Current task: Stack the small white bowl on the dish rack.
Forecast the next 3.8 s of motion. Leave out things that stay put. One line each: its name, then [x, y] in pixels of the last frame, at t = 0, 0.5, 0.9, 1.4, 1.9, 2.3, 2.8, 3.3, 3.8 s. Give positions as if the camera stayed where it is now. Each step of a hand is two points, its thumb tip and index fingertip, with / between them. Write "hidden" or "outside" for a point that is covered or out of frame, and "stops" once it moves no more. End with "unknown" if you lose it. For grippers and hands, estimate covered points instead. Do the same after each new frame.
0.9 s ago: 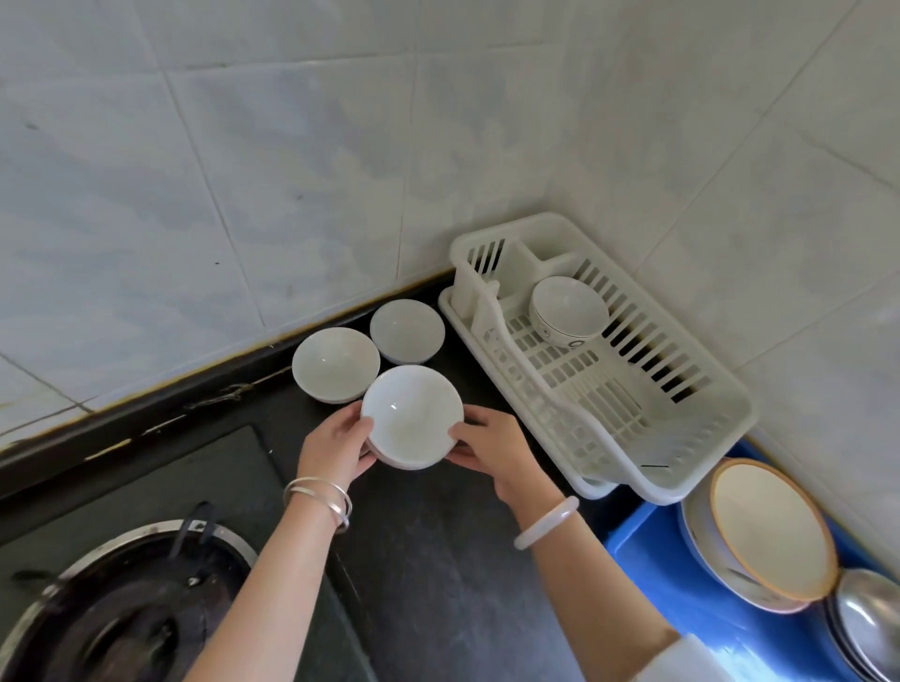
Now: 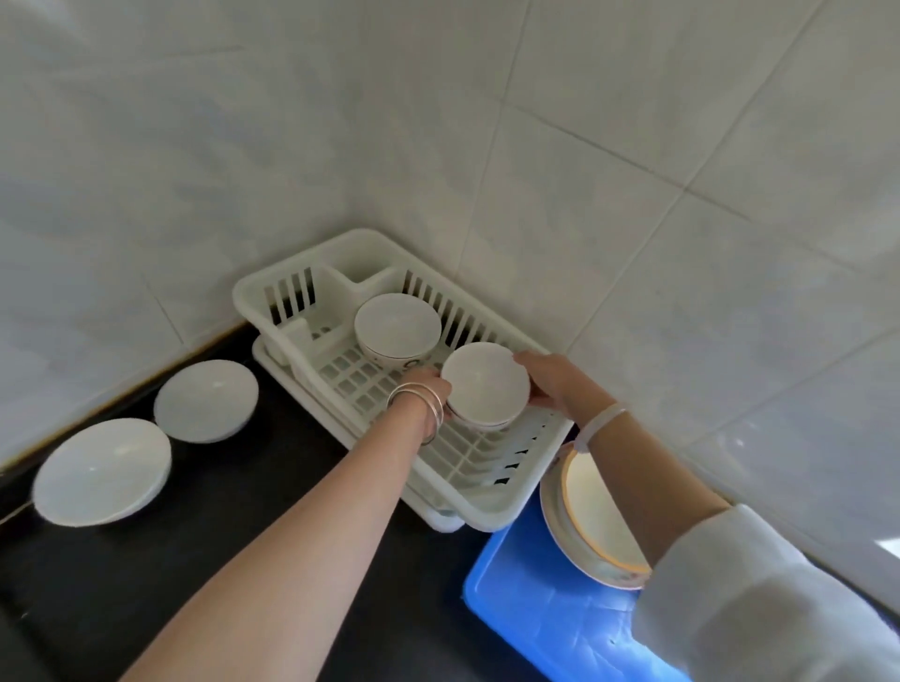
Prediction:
stack of white bowls: [485, 385] [513, 392] [513, 392] [522, 391] stops
wider shallow white bowl: [103, 471] [103, 471] [103, 471] [103, 471] [152, 448] [160, 445] [157, 452] [168, 457] [169, 455]
small shallow white bowl: [207, 401] [207, 401] [207, 401] [207, 401] [207, 401] [245, 387] [171, 389] [147, 439] [172, 441]
left hand: [445, 393]/[454, 379] [480, 396]/[485, 384] [485, 387]/[488, 383] [393, 394]/[402, 381] [169, 486]/[124, 477] [165, 484]/[126, 467] [126, 477]/[125, 461] [118, 459]/[126, 459] [127, 454]/[129, 448]
right hand: [512, 355]/[512, 369] [533, 358]/[537, 379] [548, 370]/[551, 392] [455, 359]/[443, 361] [296, 398]/[308, 397] [288, 404]/[289, 402] [238, 387]/[228, 393] [212, 421]/[207, 433] [219, 428]/[218, 413]

